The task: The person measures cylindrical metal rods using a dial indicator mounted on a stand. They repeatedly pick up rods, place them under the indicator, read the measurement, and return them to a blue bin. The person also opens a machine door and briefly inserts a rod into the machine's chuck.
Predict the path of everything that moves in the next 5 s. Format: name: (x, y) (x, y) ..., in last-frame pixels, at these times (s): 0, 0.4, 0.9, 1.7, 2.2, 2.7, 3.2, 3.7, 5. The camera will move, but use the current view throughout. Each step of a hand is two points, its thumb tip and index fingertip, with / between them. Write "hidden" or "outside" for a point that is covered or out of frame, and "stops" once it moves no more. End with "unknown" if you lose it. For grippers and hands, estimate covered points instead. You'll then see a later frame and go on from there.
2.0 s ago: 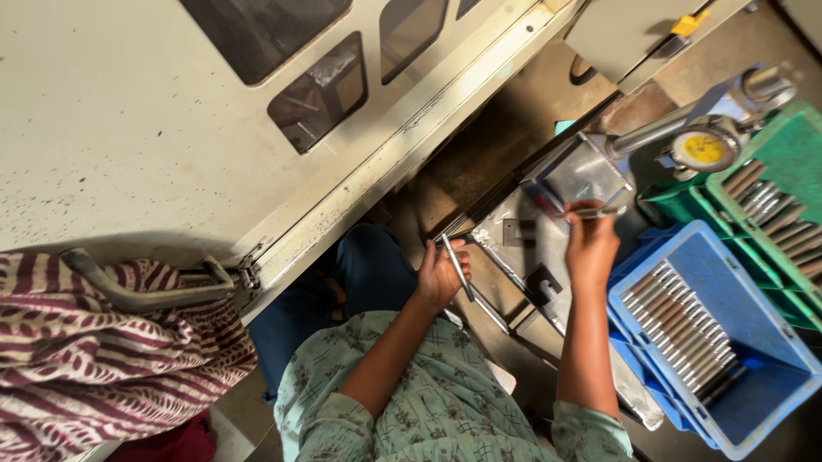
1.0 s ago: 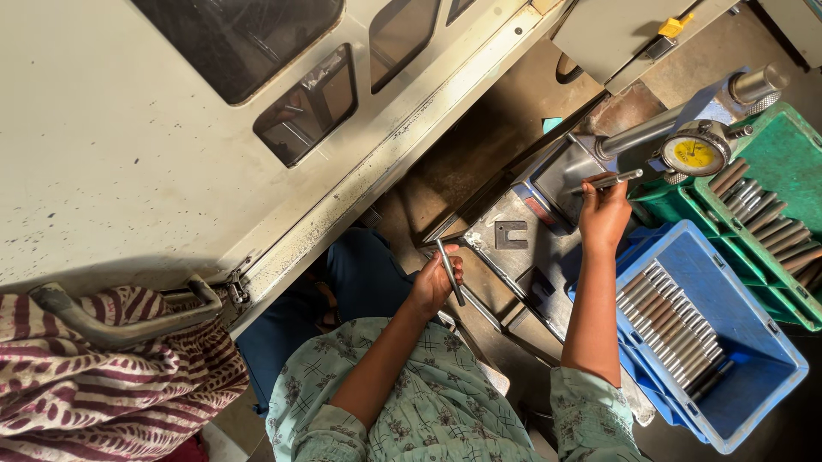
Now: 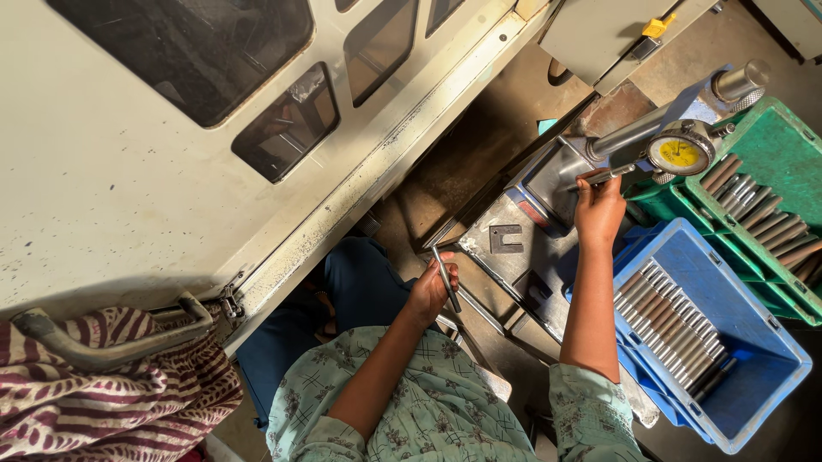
steel rod: (608, 173) (606, 172) (608, 171) (607, 173) (436, 274) (486, 301) (486, 305) (559, 306) (465, 310)
steel rod: (446, 278) (445, 279) (444, 277) (443, 276) (423, 272) (478, 308) (477, 315) (544, 308) (443, 322)
U-slot snap gauge: (506, 239) (506, 239) (506, 239) (506, 239) (506, 239) (506, 239) (506, 239) (500, 235) (432, 344)
left hand: (439, 254)/(456, 249) (438, 252)/(454, 249) (437, 251)/(452, 247) (431, 244)/(449, 240) (420, 251)/(437, 247) (481, 349)/(492, 355) (499, 305)/(512, 311) (480, 262)/(500, 237) (469, 367)/(440, 308)
right hand: (580, 175)/(594, 169) (579, 174)/(593, 169) (579, 172)/(594, 168) (579, 173)/(591, 165) (447, 293)/(449, 274) (485, 313)/(464, 310) (485, 326)/(469, 332) (546, 323)/(538, 323) (459, 325)/(462, 325)

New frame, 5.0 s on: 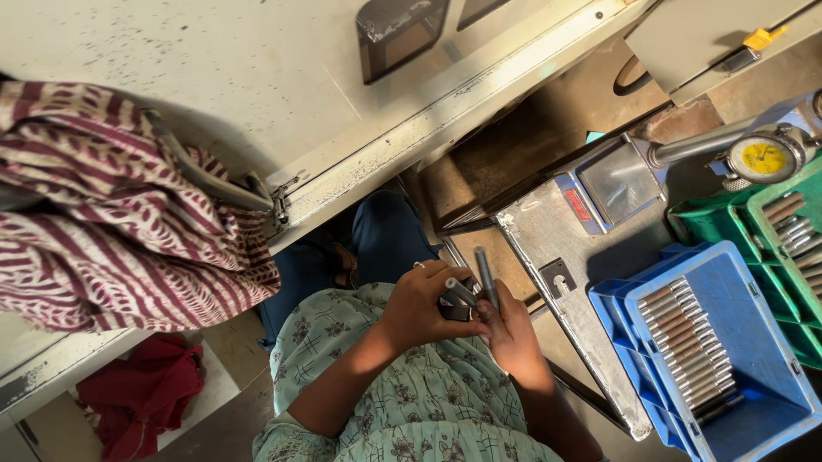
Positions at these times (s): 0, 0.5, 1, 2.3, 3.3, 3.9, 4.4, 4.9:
steel rod: (488, 287) (486, 278) (476, 280) (474, 272) (478, 286) (485, 295) (525, 310) (447, 314)
steel rod: (464, 294) (458, 296) (451, 294) (447, 287) (444, 291) (454, 302) (511, 312) (468, 314)
U-slot snap gauge: (456, 303) (456, 306) (451, 305) (445, 296) (441, 302) (447, 308) (391, 283) (405, 305)
left hand: (485, 336)/(467, 275) (486, 333)/(466, 277) (475, 317)/(450, 290) (470, 304)/(448, 276) (473, 317)/(440, 276) (479, 323)/(443, 281) (438, 303)/(404, 261) (431, 306)/(433, 292)
right hand: (479, 300)/(481, 302) (477, 298)/(468, 291) (473, 302)/(474, 313) (471, 294)/(459, 287) (471, 310)/(465, 307) (468, 313)/(466, 312) (511, 301)/(510, 294) (462, 313)/(446, 306)

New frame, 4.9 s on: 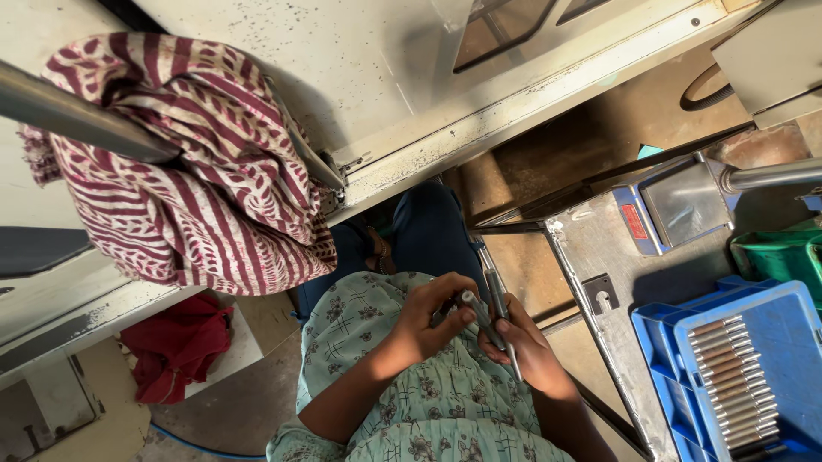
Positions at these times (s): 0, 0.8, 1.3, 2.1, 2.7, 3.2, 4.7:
steel rod: (483, 320) (471, 318) (464, 312) (475, 315) (519, 316) (559, 324) (495, 239)
steel rod: (505, 323) (479, 372) (454, 369) (481, 374) (516, 371) (546, 328) (479, 256)
U-slot snap gauge: (451, 305) (456, 314) (458, 316) (473, 319) (443, 265) (585, 231) (591, 241)
keyhole-slot snap gauge: (600, 294) (600, 294) (600, 294) (600, 294) (600, 294) (600, 294) (397, 267)
left hand: (473, 310)/(476, 296) (481, 345)/(464, 289) (487, 360)/(470, 295) (495, 334)/(483, 296) (462, 274)/(448, 260) (581, 254)/(594, 235) (402, 264)/(419, 254)
right hand: (499, 322)/(482, 312) (493, 332)/(481, 332) (473, 329)/(480, 324) (485, 329)/(485, 333) (530, 336)/(518, 332) (556, 338)/(544, 335) (494, 270)/(486, 263)

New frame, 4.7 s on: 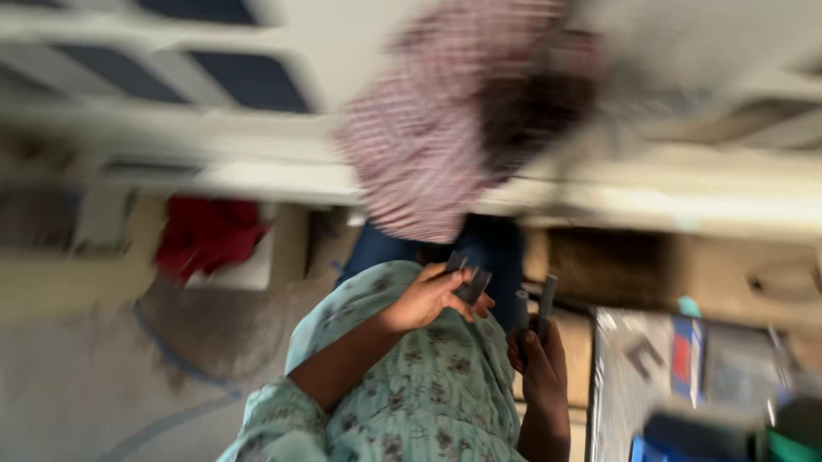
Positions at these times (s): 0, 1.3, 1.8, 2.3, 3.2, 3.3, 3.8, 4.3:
steel rod: (546, 305) (467, 285) (449, 292) (639, 308) (452, 334) (453, 338) (491, 353) outside
steel rod: (523, 312) (434, 299) (428, 310) (595, 341) (427, 377) (429, 383) (468, 400) outside
keyhole-slot snap gauge: (467, 278) (396, 309) (396, 326) (368, 278) (416, 337) (417, 340) (471, 350) (520, 324)
left hand: (461, 279)/(478, 280) (432, 338)/(422, 279) (436, 357)/(425, 292) (419, 314)/(395, 271) (436, 383)/(450, 314) (438, 385)/(448, 318) (474, 385)/(480, 333) (510, 341)/(517, 316)
right hand: (531, 331)/(525, 321) (450, 302)/(456, 295) (446, 316)/(448, 309) (594, 332)/(579, 325) (460, 359)/(448, 349) (457, 355)/(451, 354) (500, 371)/(479, 360) outside/(609, 452)

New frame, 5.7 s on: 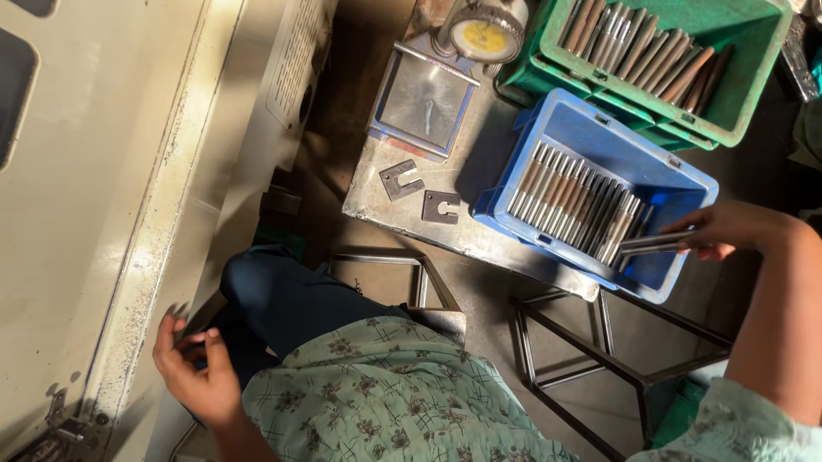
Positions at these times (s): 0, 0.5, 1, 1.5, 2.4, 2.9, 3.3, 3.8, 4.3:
steel rod: (658, 239) (626, 230) (626, 229) (621, 225) hidden hidden hidden hidden hidden
steel rod: (655, 248) (620, 229) (618, 228) (613, 224) hidden hidden hidden hidden hidden
bunch of metal rods: hidden hidden hidden hidden (605, 27) (614, 8) outside (278, 281) hidden
left hand: (213, 330)/(171, 317) (219, 337)/(179, 326) (224, 332)/(184, 320) (227, 331)/(193, 319) (232, 317)/(205, 303) (235, 316)/(208, 303) (224, 321)/(200, 307) (259, 292)/(295, 270) (169, 413)/(178, 406)
right hand: (676, 243)/(662, 234) (620, 195)/(629, 199) (633, 188)/(633, 180) (624, 190)/(620, 173) (598, 32)/(593, 6) outside outside (323, 333)/(310, 338) (217, 346)/(184, 345)

